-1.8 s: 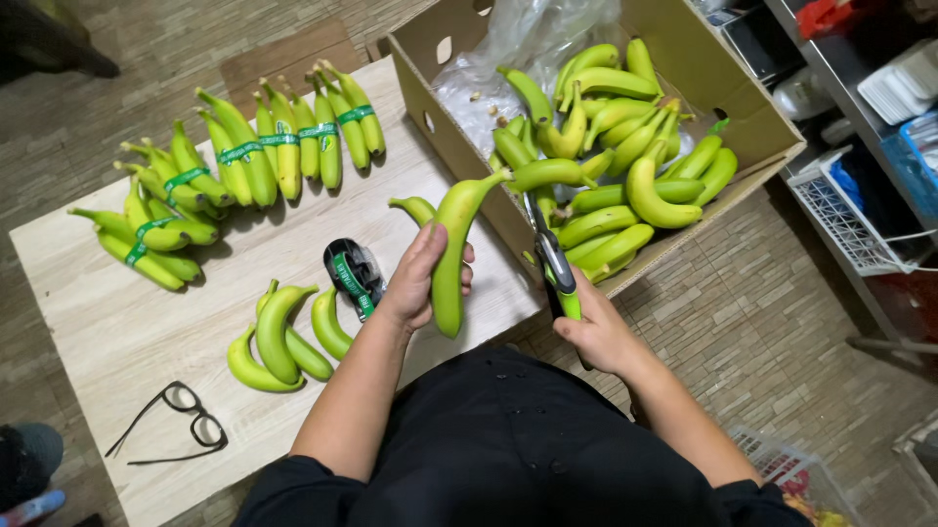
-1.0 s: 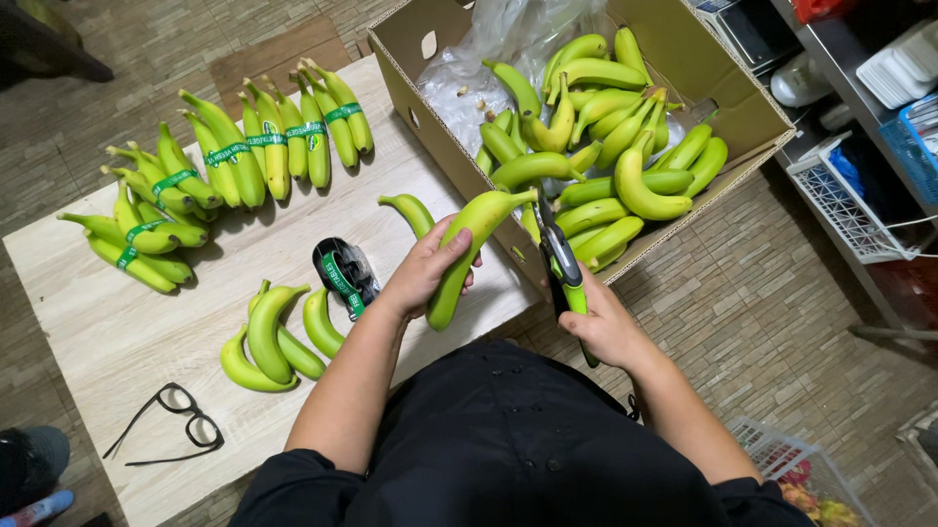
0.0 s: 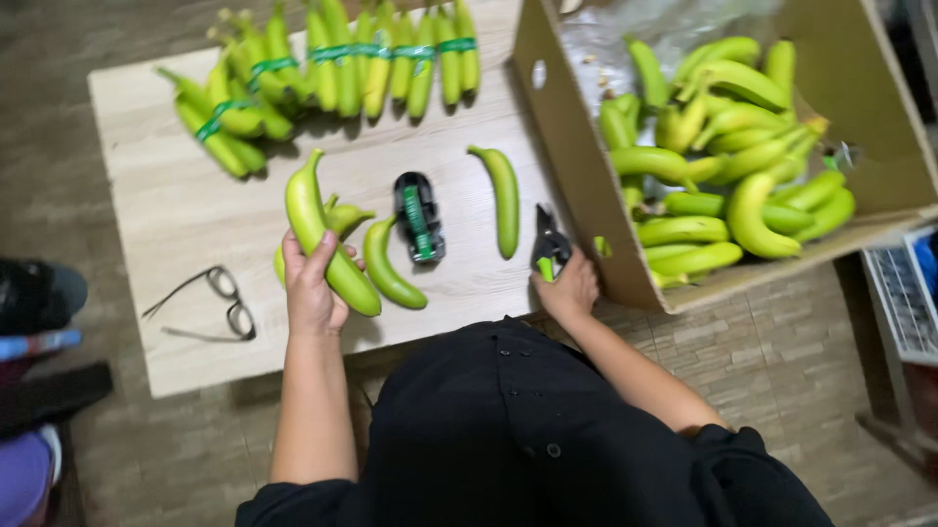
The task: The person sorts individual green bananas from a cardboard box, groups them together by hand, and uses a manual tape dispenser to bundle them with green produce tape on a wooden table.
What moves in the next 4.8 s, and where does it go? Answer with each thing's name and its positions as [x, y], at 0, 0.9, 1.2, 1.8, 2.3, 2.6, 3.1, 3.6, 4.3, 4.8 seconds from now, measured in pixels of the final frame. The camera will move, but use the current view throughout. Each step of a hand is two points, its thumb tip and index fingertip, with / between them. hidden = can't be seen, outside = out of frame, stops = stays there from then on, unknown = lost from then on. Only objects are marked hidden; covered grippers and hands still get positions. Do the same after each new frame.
long green banana: [315, 234] [277, 242] [277, 221] [288, 222] stops
green banana with sticker: [503, 196] [491, 185] [491, 183] [455, 225] [446, 239] [445, 256] [456, 272] [510, 254] [809, 255] [824, 254]
yellow-green curved banana: [281, 265] [281, 265] [281, 265] [275, 274] [291, 273] [407, 261] [426, 256] [416, 240] [308, 253] [308, 253]
left hand: [331, 233]/[313, 220] [286, 245]/[259, 237] [269, 212]/[261, 211] [298, 273]/[286, 275] [272, 279]/[283, 275] [401, 251]/[406, 229] [439, 259]/[425, 234] [423, 241]/[417, 236] [442, 145]/[420, 108] [660, 138]/[638, 91]
right hand: [531, 275]/[574, 246] [481, 207]/[506, 167] [478, 182]/[493, 168] [468, 209]/[436, 195] [453, 237]/[432, 211] [446, 242]/[436, 209] [450, 261]/[457, 227] [504, 254]/[525, 214] [834, 260]/[805, 223] [841, 264]/[824, 231]

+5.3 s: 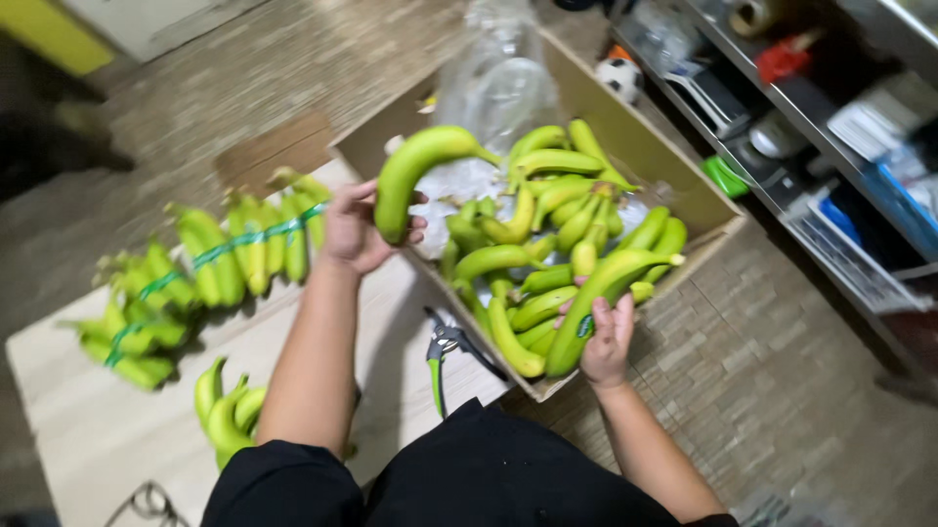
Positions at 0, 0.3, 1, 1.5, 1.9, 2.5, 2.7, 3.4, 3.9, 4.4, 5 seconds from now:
green banana with sticker: [592, 300] [513, 297] [359, 400] [365, 425] [336, 446] [352, 436] [357, 432] [375, 422] [373, 441] [355, 450] [402, 463]
curved green banana: [413, 158] [415, 252] [347, 363] [358, 412] [328, 436] [346, 418] [348, 416] [372, 411] [369, 409] [355, 420] [404, 449]
left hand: [372, 185]/[411, 187] [385, 282]/[423, 273] [292, 411]/[319, 379] [364, 461]/[357, 418] [314, 485]/[297, 423] [351, 446]/[330, 396] [355, 446]/[334, 398] [360, 463]/[346, 427] [357, 462]/[360, 433] [339, 472]/[350, 442] [393, 496]/[392, 467]
right hand: [604, 298]/[594, 277] [522, 301]/[518, 286] [375, 380]/[375, 354] [334, 419]/[340, 413] [330, 424]/[338, 420] [318, 397]/[328, 399] [314, 395]/[323, 396] [375, 472]/[378, 477] [382, 443]/[387, 450] [352, 405]/[337, 378] [343, 394]/[347, 381]

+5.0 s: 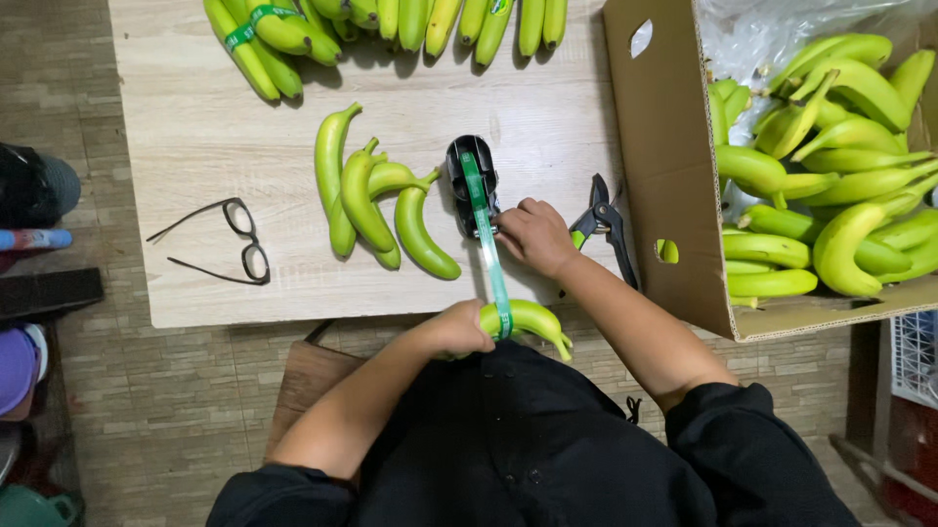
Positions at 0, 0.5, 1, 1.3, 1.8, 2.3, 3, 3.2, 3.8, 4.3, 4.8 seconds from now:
green banana with sticker: [506, 326] [503, 326] [501, 317] [496, 290] [512, 280] [450, 5] outside stops
curved green banana: [513, 315] [507, 316] [505, 308] [506, 304] [507, 306] outside outside stops
curved lime-green banana: [750, 167] [750, 167] [750, 167] [750, 167] [750, 167] [750, 167] [750, 167] [750, 167] [823, 150] [619, 173] [272, 225]
large green banana with brown stem: hidden hidden hidden hidden hidden hidden [712, 129] [712, 129] [712, 129] [711, 130] [740, 92]
left hand: [496, 353]/[493, 324] [484, 347]/[483, 316] [482, 336]/[482, 297] [480, 318]/[492, 273] [516, 287]/[531, 287] [464, 23]/[457, 25] [435, 6]/[419, 21] [395, 82]/[391, 78] [428, 207]/[402, 174] [612, 195]/[605, 194] [311, 231]/[271, 237]
right hand: [491, 235]/[498, 224] [482, 245]/[483, 241] [482, 254]/[488, 249] [492, 254]/[495, 256] [520, 268]/[492, 235] [617, 252]/[622, 221] [825, 267]/[835, 262] [860, 244]/[868, 243] [842, 182]/[873, 151] [714, 116]/[730, 105] [719, 126]/[765, 74]

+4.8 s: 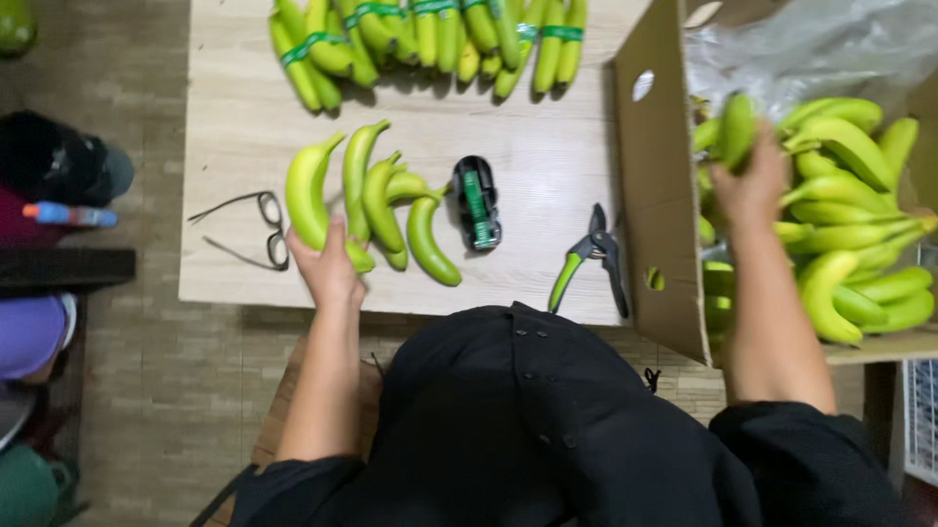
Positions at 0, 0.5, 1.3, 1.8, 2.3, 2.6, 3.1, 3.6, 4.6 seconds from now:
yellow-green curved banana: [377, 203] [377, 203] [377, 203] [311, 189] [329, 203] stops
curved lime-green banana: [308, 202] [324, 236] [325, 250] stops
large green banana with brown stem: [736, 132] [671, 134] [522, 243] [546, 211] [512, 210] [495, 202] [504, 214] [548, 210] [521, 234]
short curved green banana: [406, 186] [406, 186] [406, 186] [406, 186] [388, 190] [421, 198] [467, 214] [368, 193] [365, 210]
left hand: [339, 212]/[304, 214] [343, 238]/[302, 239] [475, 243]/[447, 186] [326, 186]/[307, 178] [385, 214]/[361, 189] [428, 211]/[422, 196] [484, 234]/[476, 201] [385, 208]/[350, 193] [522, 231]/[526, 199]
right hand: [715, 160]/[757, 116] [659, 143]/[722, 104] [522, 266]/[511, 238] [545, 238]/[531, 231] [539, 227]/[498, 236] [503, 225]/[493, 209] [495, 233]/[495, 209] [544, 231]/[544, 211] [539, 260]/[548, 220]

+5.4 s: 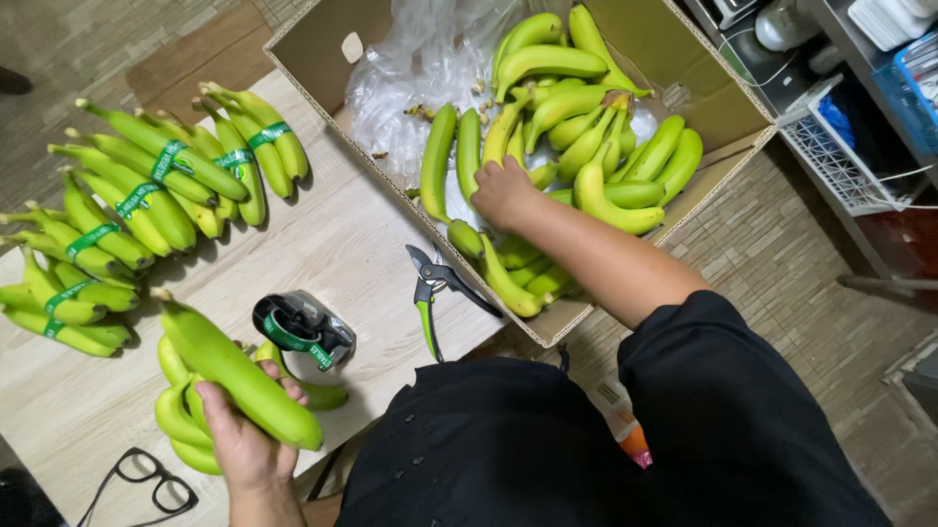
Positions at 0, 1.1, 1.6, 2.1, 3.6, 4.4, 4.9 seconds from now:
large green banana with brown stem: [234, 373] [343, 358] [279, 356] [347, 364] [352, 367] [355, 398] [373, 400]
plump yellow-green banana: hidden [287, 309] [255, 383] [326, 404] [338, 392] [339, 380] [371, 388]
left hand: [198, 387]/[241, 352] [249, 330]/[328, 283] [303, 382]/[309, 349] [377, 404]/[375, 371] [362, 417]/[342, 386] [353, 422]/[361, 393] [384, 427]/[379, 404]
right hand: [489, 213]/[482, 204] [378, 367]/[379, 393] [360, 398]/[342, 363] [322, 384]/[339, 357] [387, 416]/[387, 417] [381, 359]/[367, 334] [335, 349]/[339, 339]

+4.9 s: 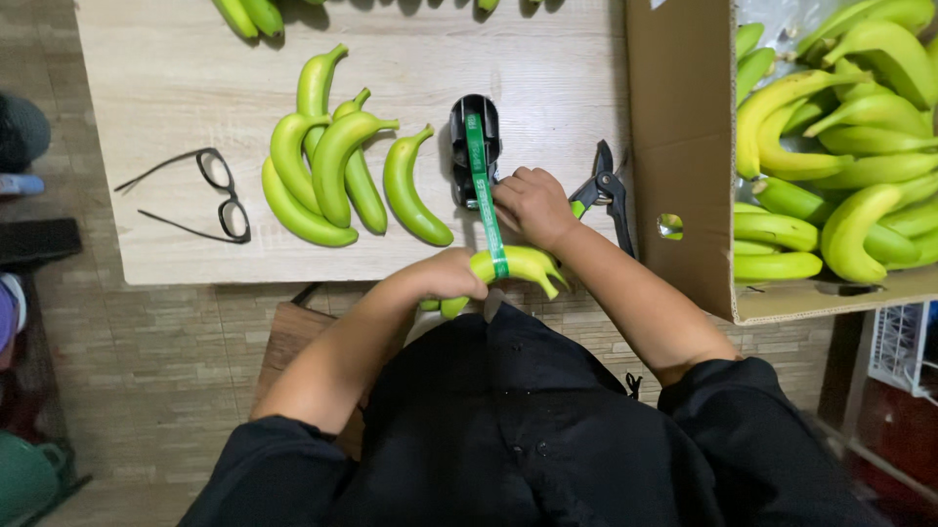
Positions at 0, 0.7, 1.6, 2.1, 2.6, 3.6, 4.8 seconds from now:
large green banana with brown stem: [498, 274] [503, 286] [496, 273] [494, 264] [420, 164] outside outside
plump yellow-green banana: [507, 262] [495, 297] [494, 289] [478, 289] [417, 131] outside outside
yellow banana: [759, 113] [759, 113] [759, 113] [759, 113] [759, 113] [759, 113] [888, 99]
left hand: [492, 302]/[481, 279] [473, 322]/[471, 296] [468, 304]/[472, 267] [467, 252]/[481, 240] [397, 145]/[390, 134] outside [237, 169]/[205, 145]
right hand: [487, 204]/[497, 197] [500, 221]/[493, 218] [476, 225]/[478, 228] [491, 238]/[484, 242] [525, 134]/[529, 99] [646, 183]/[682, 143] [922, 183]/[893, 147]

